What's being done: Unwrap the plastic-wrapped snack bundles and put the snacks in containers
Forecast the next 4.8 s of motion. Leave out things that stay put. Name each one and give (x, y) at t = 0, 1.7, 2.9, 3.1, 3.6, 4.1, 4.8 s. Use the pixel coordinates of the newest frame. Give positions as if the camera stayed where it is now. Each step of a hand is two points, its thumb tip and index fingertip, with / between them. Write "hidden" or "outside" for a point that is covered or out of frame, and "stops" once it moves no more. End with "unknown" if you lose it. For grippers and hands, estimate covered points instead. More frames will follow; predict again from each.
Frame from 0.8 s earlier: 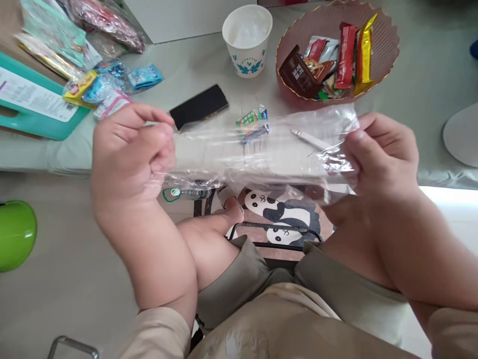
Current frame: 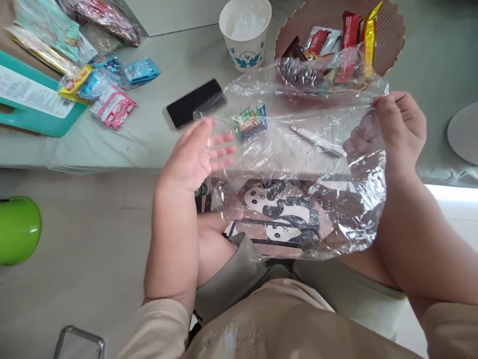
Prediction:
clear plastic wrap sheet: (299, 165) (268, 138) (266, 193) (281, 185) (273, 166) (282, 164) (276, 137)
right hand: (374, 99)/(372, 111) (336, 156)/(327, 160) (277, 170)/(265, 171) (287, 143)/(283, 148) (289, 142)/(288, 138) (295, 135)/(298, 136) (299, 130)/(309, 112)

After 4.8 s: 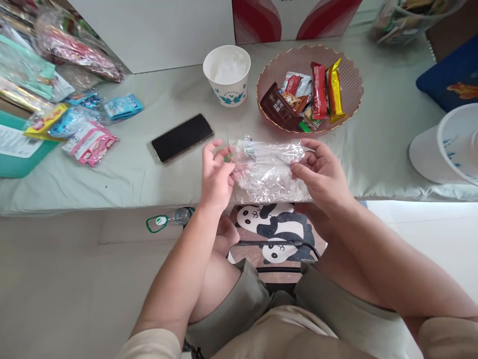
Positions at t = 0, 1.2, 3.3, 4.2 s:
clear plastic wrap sheet: (267, 172) (263, 194) hidden hidden
white utility knife: (308, 176) (308, 176) (308, 176) (265, 160)
left hand: (239, 162)/(231, 149) (245, 188)/(256, 170) (242, 169)/(241, 149) (224, 138)/(242, 141)
right hand: (289, 165)/(296, 147) (268, 201)/(269, 188) unknown

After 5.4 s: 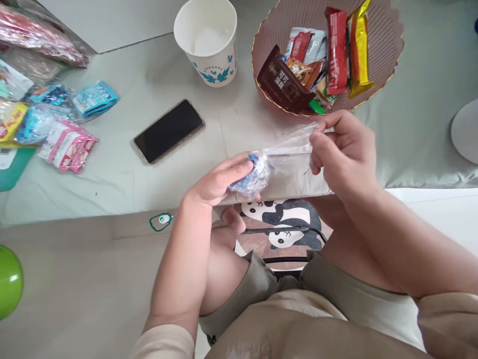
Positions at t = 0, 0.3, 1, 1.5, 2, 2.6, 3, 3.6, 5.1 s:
green and blue snack packet bundle: (250, 174) (255, 168) (260, 171) (251, 158) (228, 145) (240, 149) (247, 151) (271, 160) (321, 46)
clear plastic wrap sheet: (278, 155) (278, 126) (274, 136) (253, 126) (212, 116) (222, 148) (227, 164) (252, 143) (132, 166)
left hand: (257, 162)/(263, 168) (258, 165)/(266, 159) (263, 179)/(272, 158) (247, 145)/(258, 148) (211, 134)/(224, 128) unknown
right hand: (304, 132)/(310, 140) (296, 163)/(305, 144) (277, 168)/(276, 169) (293, 182)/(287, 185) (263, 198)/(274, 186) (252, 212)/(260, 217) (245, 174)/(252, 158) (257, 172)/(264, 163) (285, 221)/(286, 135)

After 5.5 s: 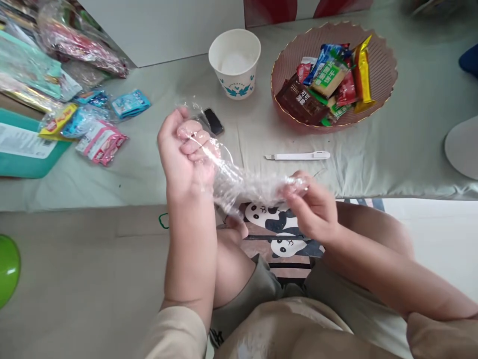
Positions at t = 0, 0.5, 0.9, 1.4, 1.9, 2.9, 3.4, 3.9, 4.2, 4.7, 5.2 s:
clear plastic wrap sheet: (235, 179) (315, 150) (333, 162) (313, 157) (284, 149) (267, 169) (244, 188) (235, 223) (229, 223) (248, 178) (261, 187)
left hand: (177, 112)/(180, 113) (180, 117)/(164, 109) (290, 188)/(297, 148) (265, 124)/(265, 140) (221, 112)/(227, 132) (198, 158)/(188, 150) (178, 161)/(174, 164) (160, 175)/(178, 187) (141, 171)/(162, 184) (184, 167)/(171, 164) (199, 163)/(182, 158)
right hand: (284, 189)/(282, 198) (392, 116)/(402, 127) (385, 118)/(392, 129) (372, 124)/(378, 123) (324, 158)/(321, 147) (334, 187)/(324, 175) (277, 183)/(282, 153) (234, 204)/(225, 185) (245, 200)/(253, 201) (307, 142)/(308, 159) (303, 145)/(283, 164)

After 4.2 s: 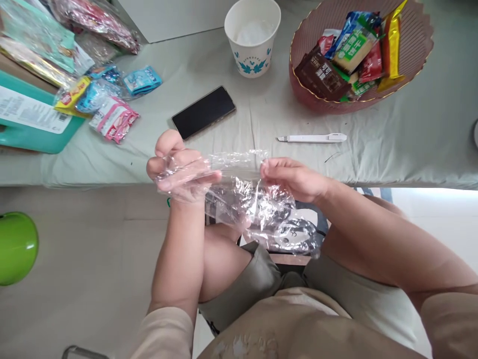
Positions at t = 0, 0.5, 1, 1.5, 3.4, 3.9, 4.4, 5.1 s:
clear plastic wrap sheet: (239, 197) (260, 156) (272, 165) (260, 161) (249, 160) (239, 157) (240, 156) (259, 159)
left hand: (154, 139)/(173, 156) (194, 143)/(182, 138) (210, 139)/(194, 132) (196, 139)/(177, 133) unknown
right hand: (258, 173)/(264, 178) (326, 116)/(322, 138) (322, 118)/(297, 142) (316, 132)/(323, 143) (312, 140)/(307, 126) (281, 173)/(277, 161) (305, 164)/(289, 158) (310, 121)/(313, 115)

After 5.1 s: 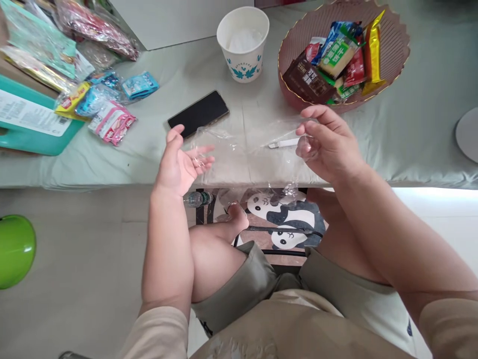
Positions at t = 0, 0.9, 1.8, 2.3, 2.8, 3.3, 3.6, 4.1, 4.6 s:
clear plastic wrap sheet: (250, 160) (273, 166) (281, 153) (285, 146) (278, 154) (269, 206) (261, 175) (274, 143) (269, 156)
left hand: (185, 130)/(186, 130) (210, 149)/(200, 135) unknown
right hand: (296, 123)/(300, 117) (329, 149)/(342, 120) unknown

